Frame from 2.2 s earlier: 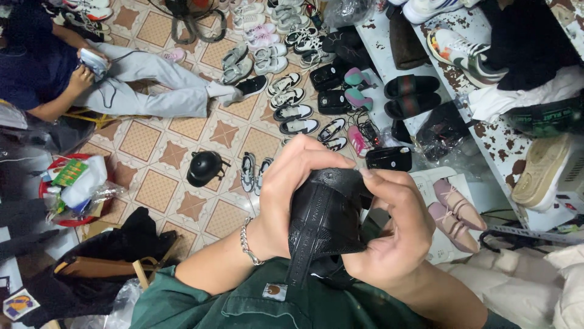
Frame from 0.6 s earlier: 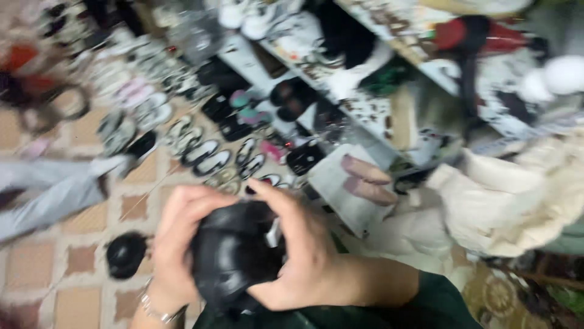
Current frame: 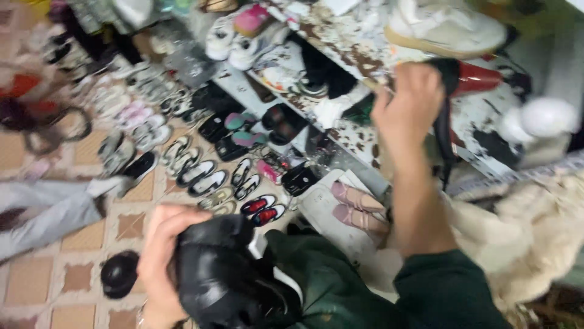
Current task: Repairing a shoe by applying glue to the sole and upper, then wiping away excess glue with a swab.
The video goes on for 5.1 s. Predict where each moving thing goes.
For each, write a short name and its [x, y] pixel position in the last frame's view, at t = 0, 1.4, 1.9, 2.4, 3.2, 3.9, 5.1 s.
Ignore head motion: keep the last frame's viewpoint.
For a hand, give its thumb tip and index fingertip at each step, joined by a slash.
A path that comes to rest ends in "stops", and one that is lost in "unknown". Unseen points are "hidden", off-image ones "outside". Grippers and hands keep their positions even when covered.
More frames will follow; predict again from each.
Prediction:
black sneaker: [228, 272] [227, 278] [220, 275] [216, 277] stops
glue tube with orange nozzle: hidden hidden [342, 156] [311, 216] [306, 226] [314, 229] [356, 147]
left hand: [206, 243]/[208, 215] [220, 274]/[219, 219] [213, 272]/[211, 216] [214, 260]/[213, 216] [213, 268]/[207, 215] [211, 267]/[206, 216] [216, 259]/[204, 214]

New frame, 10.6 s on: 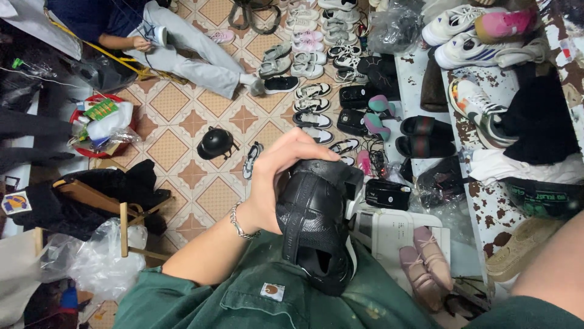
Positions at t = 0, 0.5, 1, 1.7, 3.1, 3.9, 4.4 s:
black sneaker: [318, 222] [314, 221] [320, 221] [317, 230] [318, 232] [319, 234] [324, 232]
left hand: [321, 205]/[332, 162] [317, 202]/[330, 160] [330, 203]/[338, 164] [323, 226]/[344, 177] [326, 229]/[347, 183] [334, 222]/[348, 183] [334, 230]/[349, 178]

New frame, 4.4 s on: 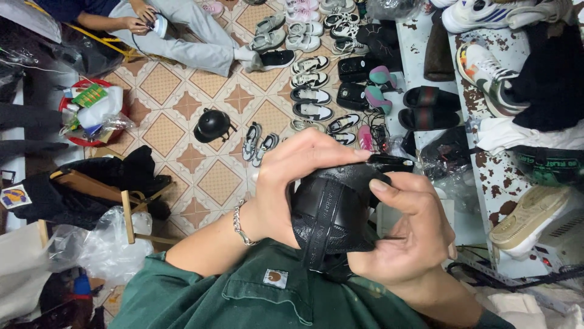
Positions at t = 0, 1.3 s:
left hand: [345, 214]/[359, 156] [351, 202]/[349, 165]

